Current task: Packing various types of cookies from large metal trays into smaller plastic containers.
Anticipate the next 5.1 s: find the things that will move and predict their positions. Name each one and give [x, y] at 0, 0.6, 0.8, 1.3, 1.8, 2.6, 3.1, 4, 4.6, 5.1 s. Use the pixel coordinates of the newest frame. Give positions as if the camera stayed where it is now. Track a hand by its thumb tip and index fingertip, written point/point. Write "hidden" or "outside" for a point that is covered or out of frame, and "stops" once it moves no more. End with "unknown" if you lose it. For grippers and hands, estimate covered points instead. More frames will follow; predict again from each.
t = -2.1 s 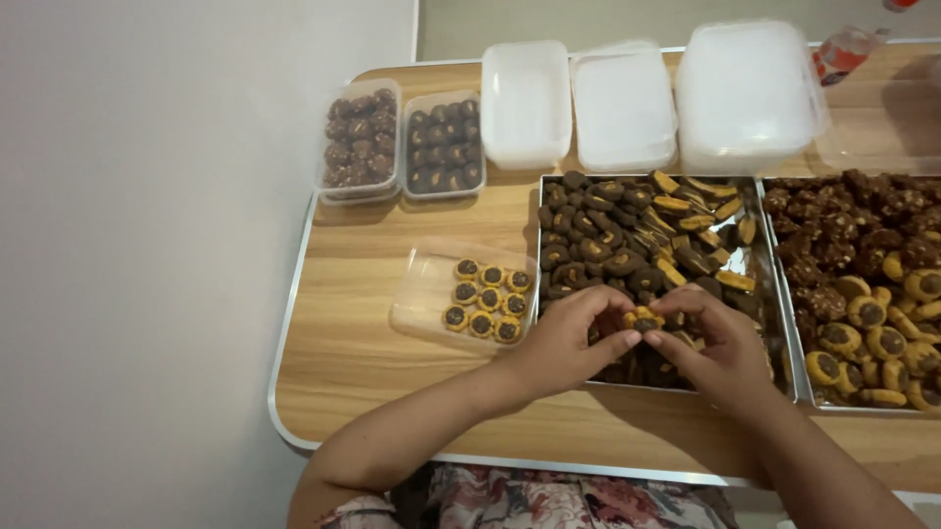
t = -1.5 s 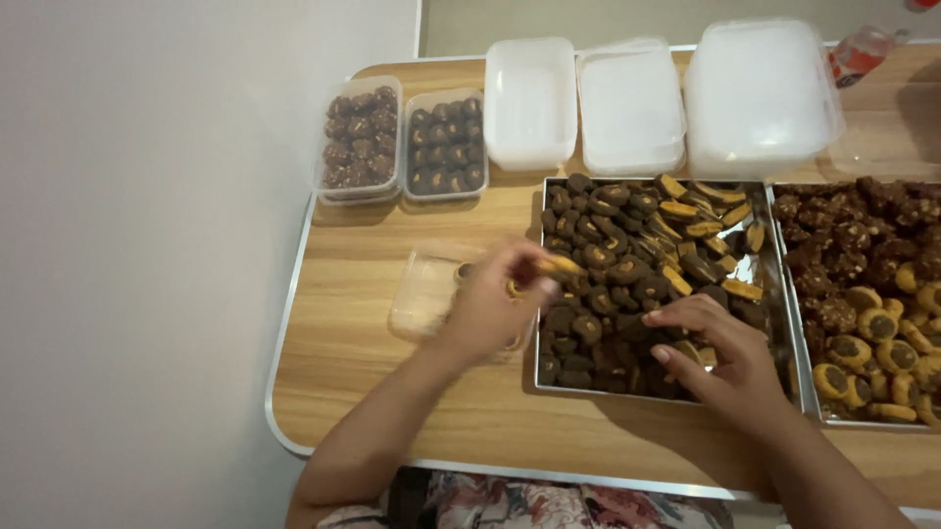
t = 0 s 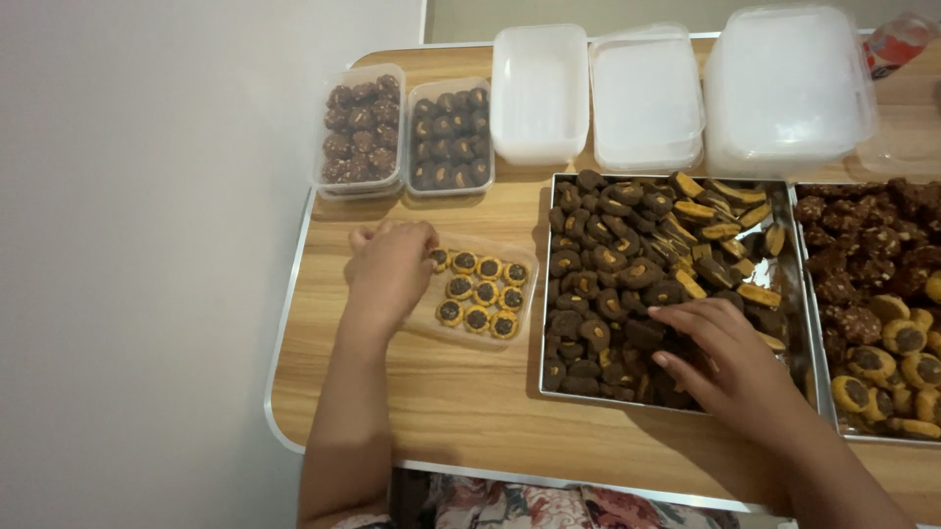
round yellow cookie with chocolate center: hidden hidden hidden hidden outside outside [702, 278] [673, 281] [605, 314] [586, 322]
left hand: [430, 264]/[434, 256] [433, 267]/[433, 226] [437, 265]/[433, 225] [429, 232]/[425, 228] [426, 226]/[424, 225] [435, 230]/[431, 235] [433, 229]/[432, 227] [436, 221]/[443, 212] [567, 306]/[567, 288] [580, 324]/[567, 320]
right hand: [659, 361]/[650, 313] [661, 360]/[651, 313] [669, 353]/[662, 308] outside outside outside [696, 269]/[699, 260] [671, 289]/[672, 258] [610, 333]/[604, 294] [604, 334]/[593, 301]

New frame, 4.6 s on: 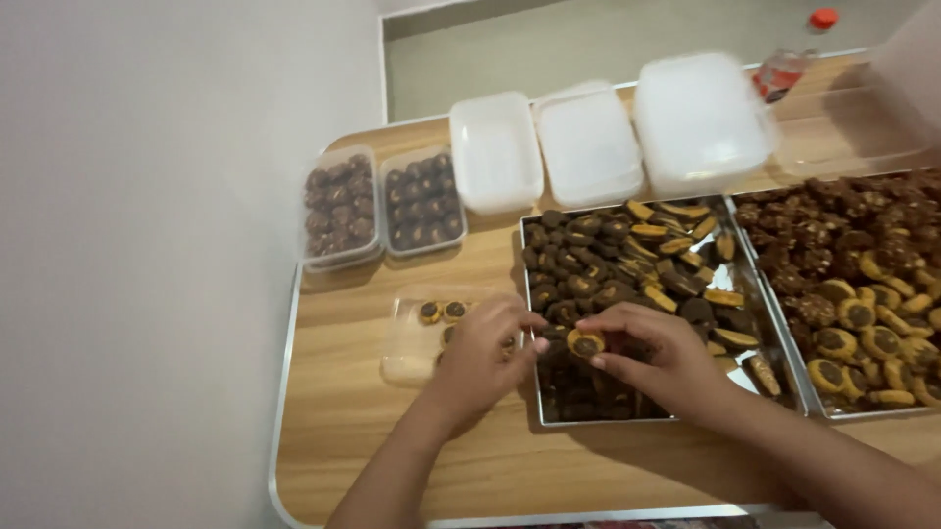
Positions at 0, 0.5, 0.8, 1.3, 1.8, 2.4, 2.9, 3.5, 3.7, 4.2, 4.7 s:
round yellow cookie with chocolate center: [585, 344] [568, 354] [552, 352] [438, 332] [416, 334] stops
left hand: [547, 342]/[545, 325] [562, 356]/[551, 355] [545, 361]/[537, 358] [433, 330]/[420, 345] [397, 334]/[389, 352] [414, 331]/[402, 347] [426, 349]/[401, 360] [416, 346]/[413, 341] [431, 348]/[418, 326] [430, 345]/[411, 349] [426, 344]/[403, 345]
right hand: [593, 361]/[580, 326] [589, 363]/[572, 334] [592, 362]/[577, 333] [647, 330]/[637, 301] [646, 330]/[635, 305] [644, 331]/[632, 307] [647, 332]/[636, 305] stops

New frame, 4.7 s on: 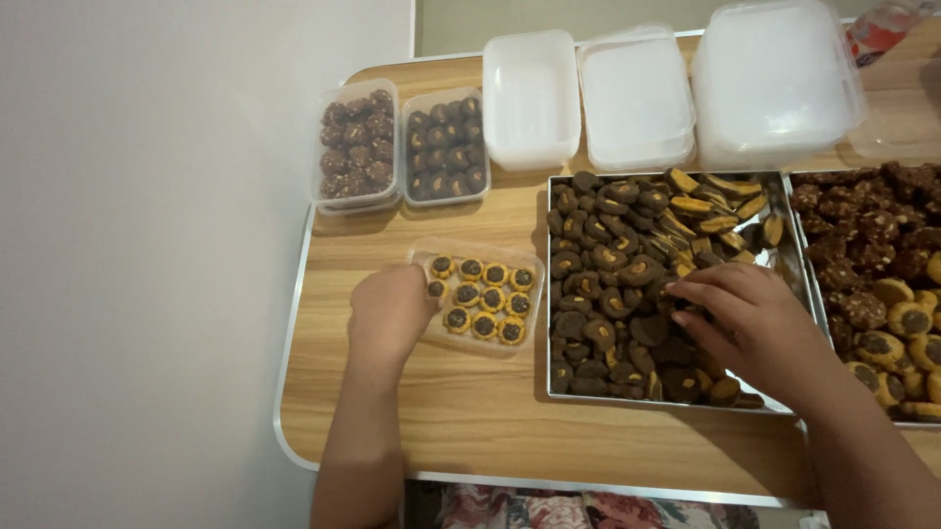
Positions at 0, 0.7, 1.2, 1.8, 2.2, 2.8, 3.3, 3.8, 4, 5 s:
left hand: [438, 302]/[414, 301] [434, 301]/[433, 287] [434, 266]/[433, 246] [384, 227]/[381, 267] [341, 236]/[343, 278] [308, 255]/[332, 274] [320, 250]/[342, 276] [323, 246]/[344, 274] [325, 247]/[346, 274] [336, 250]/[357, 271]
right hand: [678, 319]/[668, 290] [676, 318]/[668, 290] [687, 313]/[682, 287] outside outside outside outside outside outside outside

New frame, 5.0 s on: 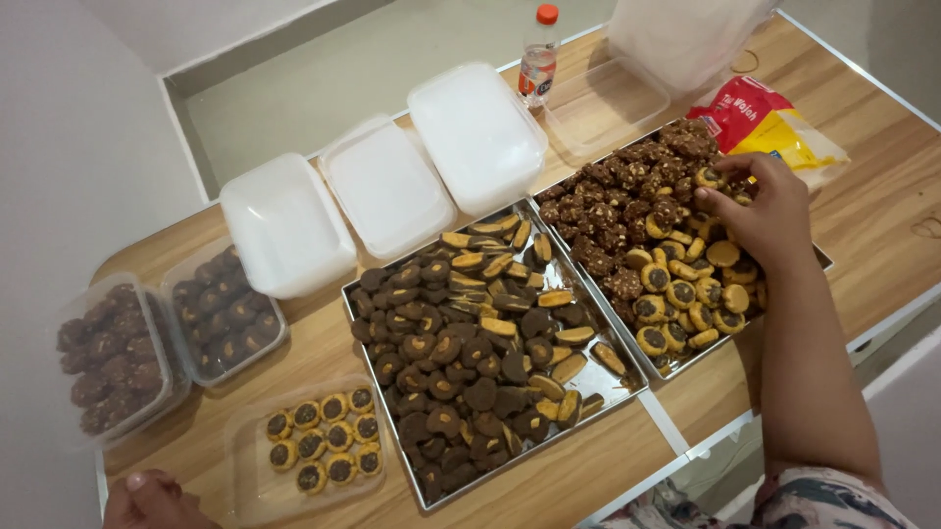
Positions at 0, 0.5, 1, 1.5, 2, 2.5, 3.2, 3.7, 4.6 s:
round yellow cookie with chocolate center: [707, 178] [712, 175] [718, 168] [724, 168] [725, 170] [724, 169] [728, 174] [726, 171] [338, 442]
left hand: [134, 476]/[178, 480] [136, 473]/[180, 481] [136, 469]/[185, 483] [160, 462]/[191, 479] [142, 472]/[173, 474] [137, 473]/[174, 475] [155, 460]/[187, 466] [162, 457]/[188, 458] [167, 450]/[192, 466]
right hand: [700, 190]/[718, 169] [702, 186]/[720, 167] [711, 178]/[730, 162] [714, 179]/[736, 157] [711, 181]/[734, 157] [713, 178]/[732, 158] [716, 179]/[739, 160] [721, 180]/[743, 167] [368, 435]/[360, 420]

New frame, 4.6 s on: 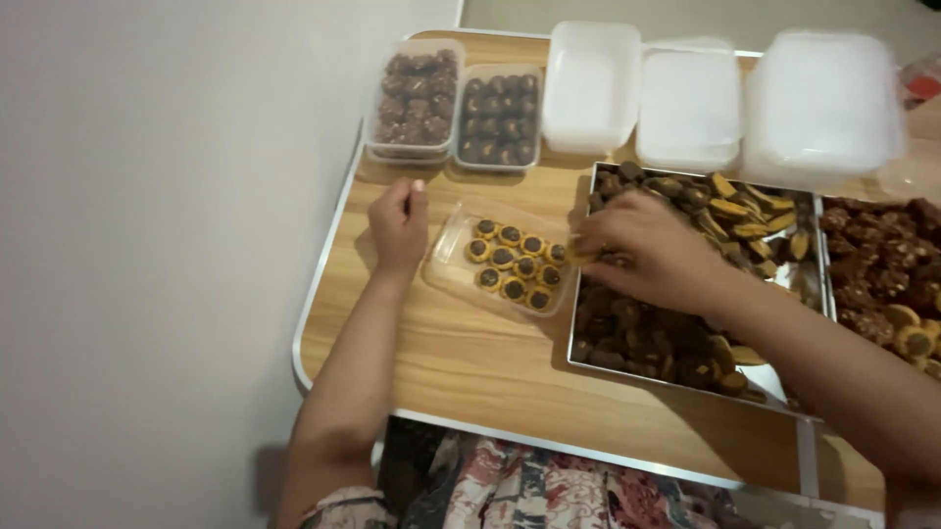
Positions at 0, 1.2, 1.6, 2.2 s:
round yellow cookie with chocolate center: [576, 251] [464, 268] stops
right hand: [580, 269]/[588, 252] [500, 280]/[484, 275] [680, 240]/[652, 205] outside

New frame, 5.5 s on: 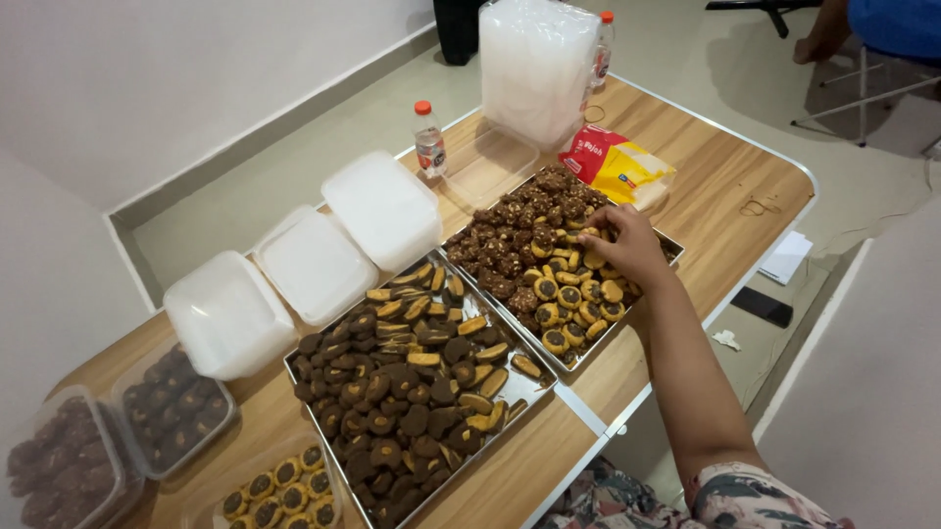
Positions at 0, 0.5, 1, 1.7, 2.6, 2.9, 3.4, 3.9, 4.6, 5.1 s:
round yellow cookie with chocolate center: [588, 234] [592, 229] [489, 310] [475, 356] [464, 379] [463, 380] [432, 403] [335, 460] [274, 473] [312, 453]
right hand: [580, 242]/[588, 228] [580, 229]/[590, 219] [493, 318]/[482, 307] [472, 373]/[465, 341] [463, 399]/[453, 366] [464, 399]/[453, 366] [440, 418]/[413, 395] [349, 462]/[313, 462] [280, 474]/[272, 469] [337, 452]/[317, 444]

